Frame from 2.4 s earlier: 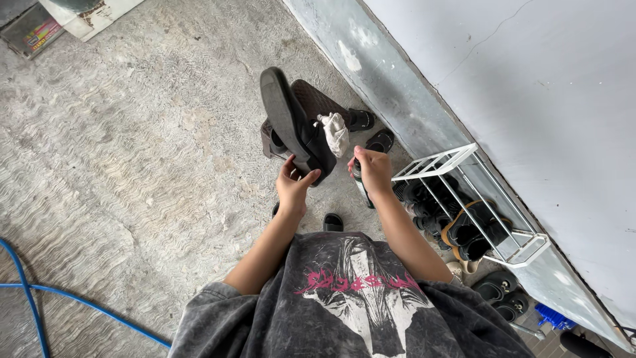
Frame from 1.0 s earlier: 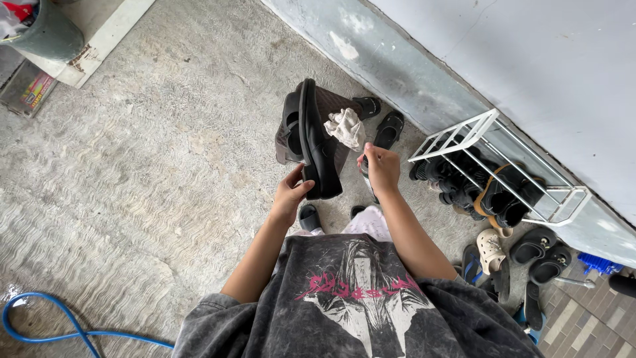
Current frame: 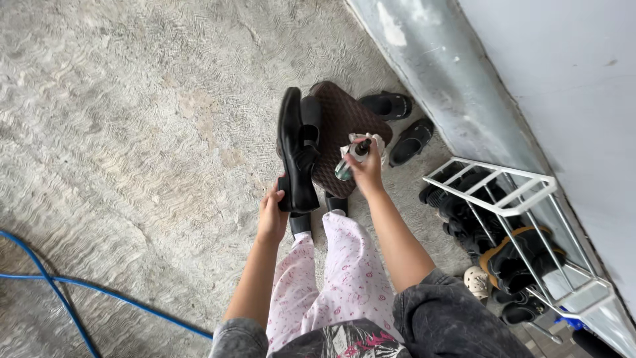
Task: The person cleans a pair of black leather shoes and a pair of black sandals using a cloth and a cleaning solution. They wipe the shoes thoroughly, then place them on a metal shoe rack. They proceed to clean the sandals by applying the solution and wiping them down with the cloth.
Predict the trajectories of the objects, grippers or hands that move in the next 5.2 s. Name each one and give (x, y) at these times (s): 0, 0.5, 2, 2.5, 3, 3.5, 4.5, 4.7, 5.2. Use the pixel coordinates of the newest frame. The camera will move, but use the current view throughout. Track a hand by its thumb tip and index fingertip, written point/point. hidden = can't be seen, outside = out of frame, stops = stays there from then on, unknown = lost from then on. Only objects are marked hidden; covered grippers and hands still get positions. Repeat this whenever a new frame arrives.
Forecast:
black leather strap shoe: (296, 151) (280, 139) (349, 300) (362, 305) (363, 311) (351, 302) (357, 291) (350, 296) (354, 291)
small spray bottle: (352, 160) (343, 128) stops
off-white cloth: (370, 147) (370, 147) (394, 300) (414, 297) (432, 271) (379, 281) (424, 236) (386, 266) (437, 252)
left hand: (281, 192)/(286, 175) (269, 177)/(272, 161) (317, 334)/(326, 288) (330, 338)/(338, 296) (334, 348)/(338, 305) (331, 338)/(332, 293) (327, 334)/(329, 290) (322, 335)/(327, 288) (304, 330)/(324, 290)
right hand: (351, 152)/(354, 143) (342, 143)/(350, 114) (397, 276)/(427, 273) (403, 270)/(427, 275) (418, 249)/(434, 259) (374, 257)/(387, 267) (409, 215)/(422, 225) (388, 242)/(402, 253) (416, 228)/(429, 236)

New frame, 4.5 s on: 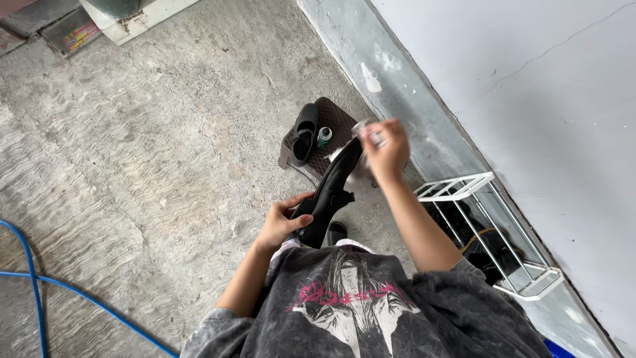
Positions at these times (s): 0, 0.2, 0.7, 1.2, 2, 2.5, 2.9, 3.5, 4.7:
black leather strap shoe: (332, 189) (327, 191) (330, 189) (327, 173) (316, 183) (313, 193) (309, 194) (313, 187) (311, 171)
off-white cloth: (368, 137) (347, 153) (375, 140) (367, 145) (345, 178) (342, 160) (334, 156) (346, 151) (338, 167)
left hand: (312, 221)/(313, 197) (308, 217)/(312, 194) (296, 214)/(309, 199) (290, 197)/(309, 186) (309, 173)/(301, 149) (309, 186)/(303, 163) (307, 187)/(304, 165) (306, 168)/(301, 149) (299, 156)/(295, 141)
right hand: (359, 132)/(366, 133) (348, 144)/(356, 147) (363, 132)/(371, 137) (360, 140)/(372, 135) (332, 170)/(340, 152) (334, 146)/(336, 144) (325, 156)/(329, 152) (341, 141)/(350, 132) (334, 164)/(341, 161)

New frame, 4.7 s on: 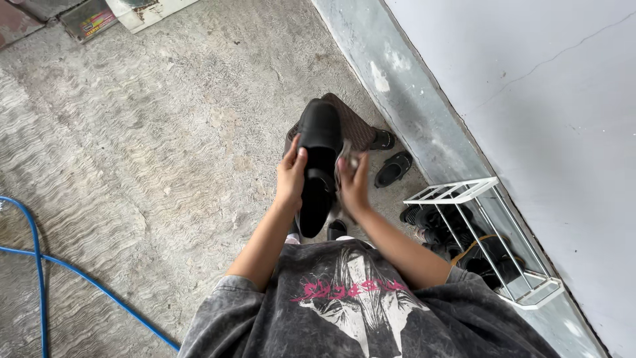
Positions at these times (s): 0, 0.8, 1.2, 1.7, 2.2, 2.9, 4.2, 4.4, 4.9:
black leather strap shoe: (318, 167) (322, 181) (316, 179) (321, 181) (306, 165) (305, 165) (329, 165) (339, 154) (330, 154)
off-white cloth: (345, 165) (353, 163) (338, 173) (336, 152) (343, 177) (346, 180) (345, 216) (348, 205) (356, 182)
left hand: (307, 152)/(304, 137) (311, 162)/(310, 149) (302, 160)/(302, 148) (312, 164)/(308, 146) (289, 155)/(283, 137) (290, 158)/(281, 142) (316, 150)/(312, 136) (326, 166)/(310, 145) (315, 190)/(312, 191)
right hand: (341, 162)/(348, 159) (350, 153)/(356, 151) (331, 175)/(338, 171) (330, 168)/(333, 159) (337, 176)/(340, 173) (343, 189)/(346, 179) (345, 175)/(334, 175) (352, 169)/(347, 166) (356, 171)/(371, 156)

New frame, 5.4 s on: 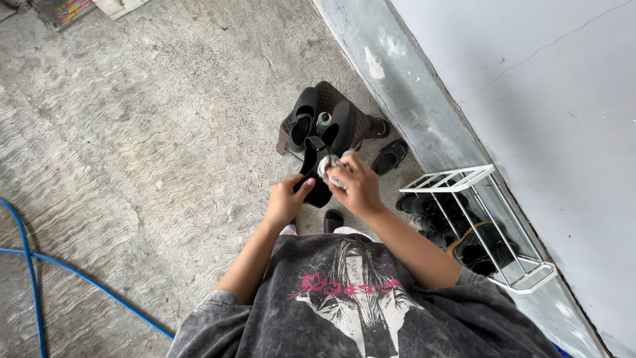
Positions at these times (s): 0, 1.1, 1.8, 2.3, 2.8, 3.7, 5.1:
black leather strap shoe: (327, 151) (329, 141) (317, 133) (304, 129) (316, 122) (316, 118) (323, 114)
off-white cloth: (332, 170) (339, 161) (340, 175) (320, 177) (329, 167) (332, 178) (357, 177)
left hand: (313, 180)/(308, 180) (318, 180)/(313, 179) (315, 175)/(310, 174) (302, 162)/(308, 165) (320, 171)/(318, 164) (316, 169)/(315, 158) (323, 178)/(324, 168)
right hand: (323, 179)/(331, 173) (333, 158)/(340, 157) (334, 182)/(338, 175) (315, 188)/(320, 180) (325, 167)/(328, 155) (329, 179)/(333, 171) (352, 169)/(363, 143)

